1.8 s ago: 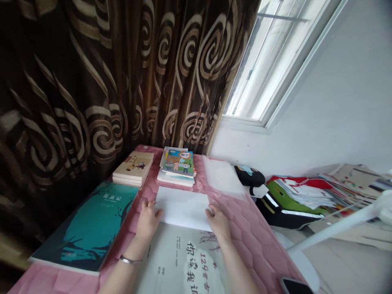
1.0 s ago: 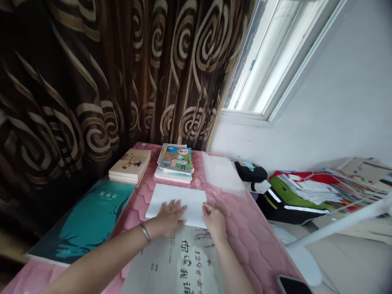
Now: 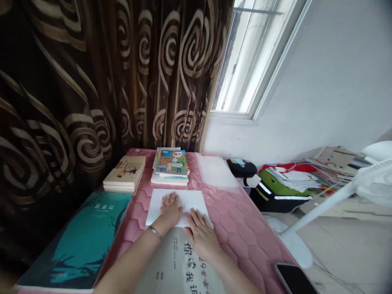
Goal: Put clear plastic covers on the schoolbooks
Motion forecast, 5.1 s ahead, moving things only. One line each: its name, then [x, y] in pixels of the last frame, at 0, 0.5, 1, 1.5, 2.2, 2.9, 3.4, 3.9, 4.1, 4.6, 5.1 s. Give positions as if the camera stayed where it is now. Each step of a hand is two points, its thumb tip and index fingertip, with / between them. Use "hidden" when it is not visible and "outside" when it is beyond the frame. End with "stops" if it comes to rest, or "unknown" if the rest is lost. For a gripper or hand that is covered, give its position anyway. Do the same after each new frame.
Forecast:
left hand: [178, 206]/[177, 195] [178, 206]/[179, 192] [166, 199]/[165, 189] [187, 203]/[184, 193] [171, 203]/[171, 191] [167, 204]/[168, 192] [176, 201]/[174, 190] [170, 200]/[167, 189] [159, 207]/[156, 197] [164, 219]/[164, 210] [165, 219]/[164, 209]
right hand: [184, 228]/[185, 215] [170, 202]/[174, 192] [190, 199]/[196, 191] [189, 200]/[195, 191] [168, 199]/[172, 192] [190, 199]/[196, 191] [183, 200]/[190, 191] [190, 199]/[196, 191] [189, 199]/[195, 191] [154, 201]/[161, 196] [152, 192]/[159, 190]

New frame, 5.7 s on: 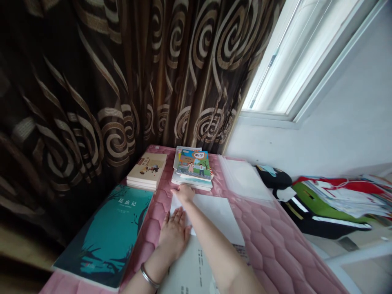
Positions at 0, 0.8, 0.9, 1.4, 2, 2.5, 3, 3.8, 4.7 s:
left hand: [188, 225]/[186, 213] [188, 226]/[186, 214] [188, 226]/[186, 215] [187, 225]/[186, 213] [229, 225]/[225, 210] [228, 225]/[223, 210] [228, 226]/[226, 212] [228, 226]/[225, 212] [190, 204]/[191, 193]
right hand: [172, 189]/[177, 192] [172, 189]/[176, 190] [173, 192]/[176, 190] [218, 218]/[217, 212] [227, 217]/[223, 214] [225, 197]/[228, 201] [226, 203]/[230, 205] unknown

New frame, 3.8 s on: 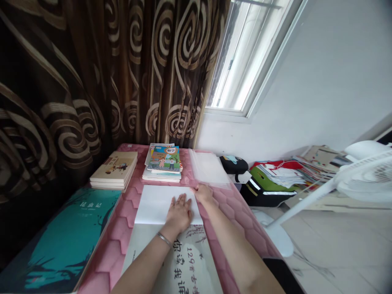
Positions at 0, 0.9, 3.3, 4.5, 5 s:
green and cream illustrated schoolbook: [170, 237] hidden [176, 231] [184, 234] [181, 234]
clear plastic book cover: [169, 204] hidden [153, 222] [156, 223] [176, 230]
left hand: [191, 211]/[190, 200] [159, 198]/[161, 187] [127, 228]/[128, 226] unknown

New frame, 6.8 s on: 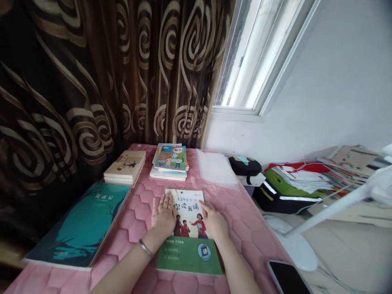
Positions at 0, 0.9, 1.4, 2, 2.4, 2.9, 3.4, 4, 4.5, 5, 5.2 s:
green and cream illustrated schoolbook: [187, 229] [188, 228] [189, 225] [179, 210] [188, 172] [173, 213] [173, 226] stops
clear plastic book cover: [187, 229] [189, 228] [189, 224] [179, 210] [186, 172] [171, 213] [172, 225] [171, 226] [167, 209] [167, 175] [167, 177]
left hand: [175, 209]/[173, 196] [166, 213]/[165, 201] [176, 208]/[175, 201] [167, 197]/[163, 198] [151, 193]/[149, 195] [154, 202]/[154, 199] [148, 207]/[148, 197] [147, 205]/[156, 199] [144, 197]/[147, 194] [149, 203]/[151, 200] [149, 204]/[153, 198]
right hand: [205, 209]/[200, 201] [206, 209]/[201, 201] [206, 203]/[204, 199] [194, 206]/[189, 203] [206, 190]/[201, 184] [188, 233]/[178, 226] [190, 252]/[179, 241] [185, 256]/[180, 244] [190, 215]/[190, 221] [185, 160]/[185, 164] [186, 163]/[185, 160]

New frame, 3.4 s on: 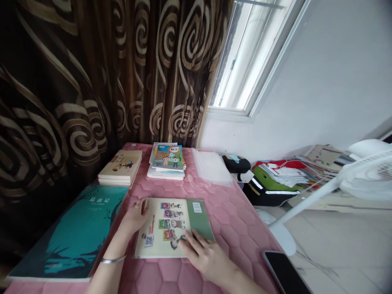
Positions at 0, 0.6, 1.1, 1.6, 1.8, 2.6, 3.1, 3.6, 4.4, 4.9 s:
clear plastic book cover: [174, 226] [174, 227] [171, 210] [167, 175] [166, 178] [173, 184] stops
left hand: [147, 209]/[147, 199] [146, 207]/[155, 200] [143, 199]/[145, 196] [148, 204]/[150, 201] [148, 205]/[151, 199] [147, 206]/[151, 199] [166, 270]/[180, 235] [162, 263]/[175, 239] [157, 261]/[172, 237] [161, 241]/[168, 242]
right hand: [192, 251]/[182, 242] [188, 256]/[183, 244] [193, 215]/[192, 220] [185, 160]/[184, 163] [185, 163]/[183, 160] [189, 264]/[181, 240] [189, 265]/[180, 240] [193, 267]/[182, 239] [196, 266]/[184, 240] [197, 259]/[185, 238]

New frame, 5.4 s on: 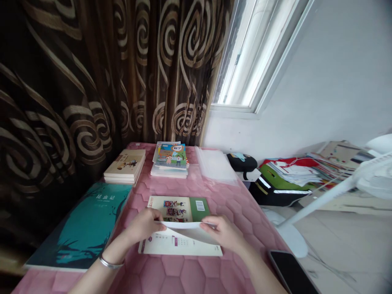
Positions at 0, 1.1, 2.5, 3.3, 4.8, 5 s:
left hand: [163, 227]/[162, 229] [154, 180]/[150, 179] [158, 196]/[154, 184] [155, 193]/[151, 185] stops
right hand: [200, 222]/[201, 232] [165, 219]/[161, 206] [167, 212]/[161, 203] [201, 194]/[208, 183] [203, 193]/[208, 183] [203, 192]/[208, 183]

